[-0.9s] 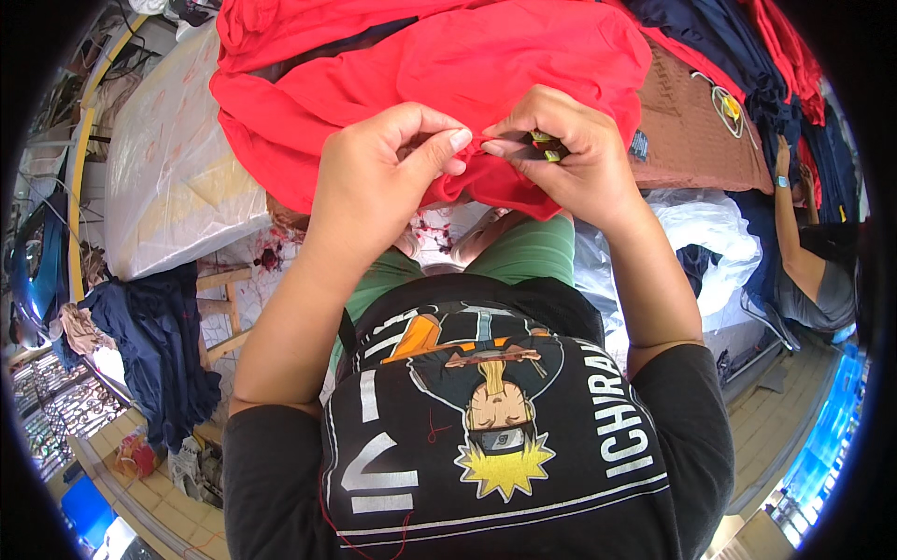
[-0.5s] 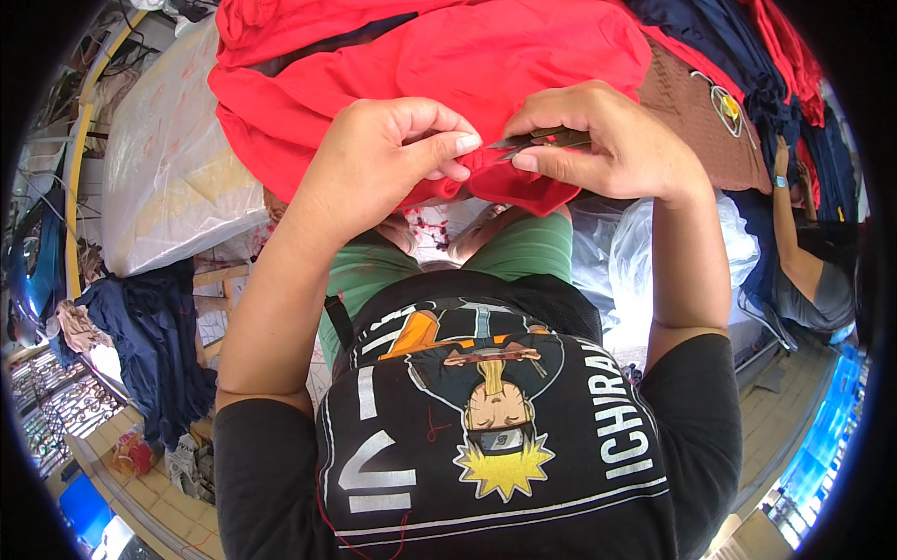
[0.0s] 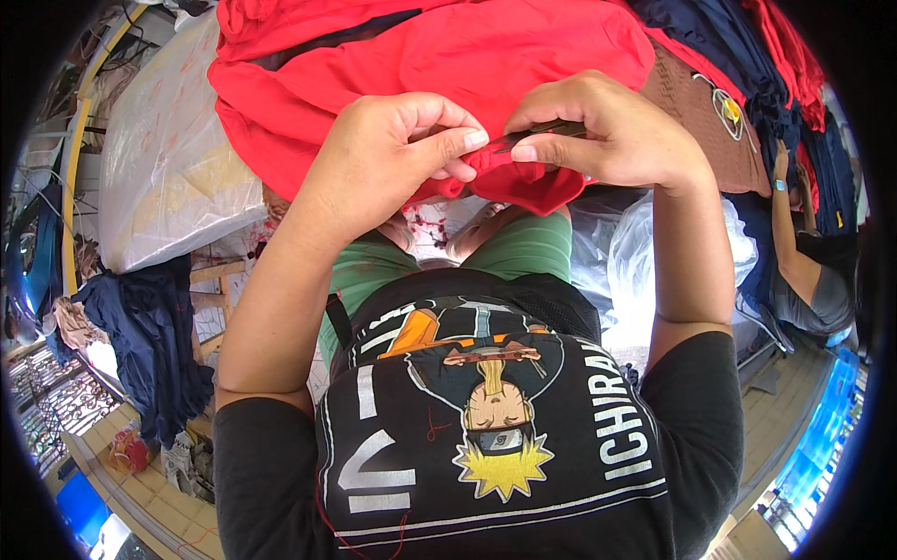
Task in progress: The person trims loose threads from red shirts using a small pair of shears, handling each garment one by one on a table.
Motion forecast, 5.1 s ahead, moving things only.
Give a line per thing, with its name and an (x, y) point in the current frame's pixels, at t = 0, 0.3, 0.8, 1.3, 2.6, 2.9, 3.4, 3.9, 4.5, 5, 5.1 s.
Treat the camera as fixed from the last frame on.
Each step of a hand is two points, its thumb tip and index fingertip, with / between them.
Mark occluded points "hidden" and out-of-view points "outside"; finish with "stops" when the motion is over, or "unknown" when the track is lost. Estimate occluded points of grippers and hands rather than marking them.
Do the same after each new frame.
red shirt: (455, 77) (455, 77) (459, 77) (454, 71) (452, 61) (446, 73) (443, 73) (441, 73) (434, 71) (465, 57) (459, 55)
small thread shears: (540, 133) (532, 135) (555, 126) (571, 126) (563, 110) (563, 141) (607, 133) (510, 127) (679, 85) (721, 137) (678, 125)
left hand: (478, 135)/(478, 140) (477, 136)/(477, 142) (440, 161)/(469, 183) (469, 156)/(472, 105) (465, 149)/(464, 113) (469, 133)/(463, 108) (471, 133)/(466, 116) (469, 133)/(465, 117) unknown
right hand: (521, 158)/(516, 141) (514, 164)/(506, 145) (518, 144)/(513, 124) (517, 127)/(517, 112) (513, 120)/(514, 107) (504, 131)/(499, 111) (528, 118)/(542, 90) (518, 141)/(512, 110) (663, 86)/(672, 59) (691, 110)/(696, 99) (655, 103)/(662, 94)

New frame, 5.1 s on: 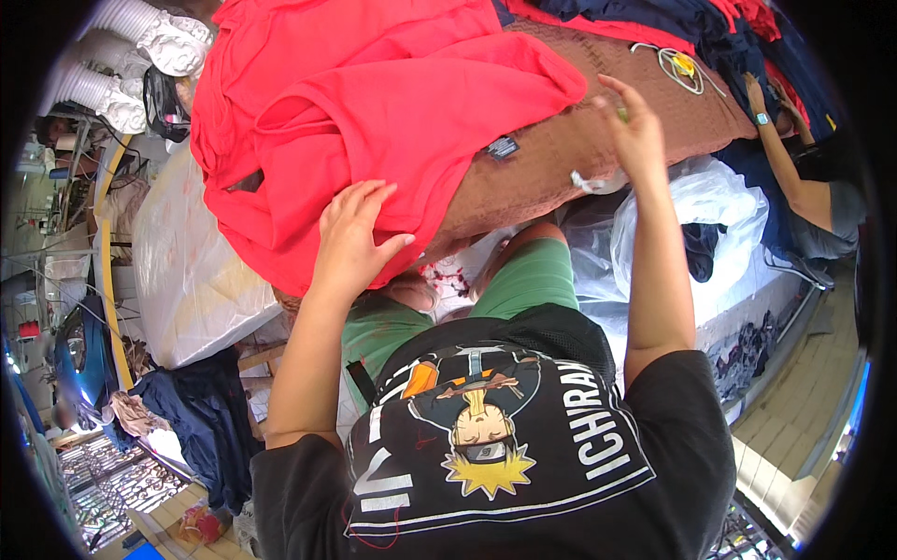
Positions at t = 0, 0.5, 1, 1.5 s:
red shirt: (385, 140) (359, 178) (363, 189) (279, 129)
small thread shears: (621, 112) (536, 71) (524, 99) outside
left hand: (396, 224)/(388, 196) (206, 201)/(212, 197) (292, 214)/(294, 209) (116, 182)/(153, 148)
right hand: (590, 101)/(596, 87) (510, 78)/(502, 80) (512, 108)/(515, 113) outside

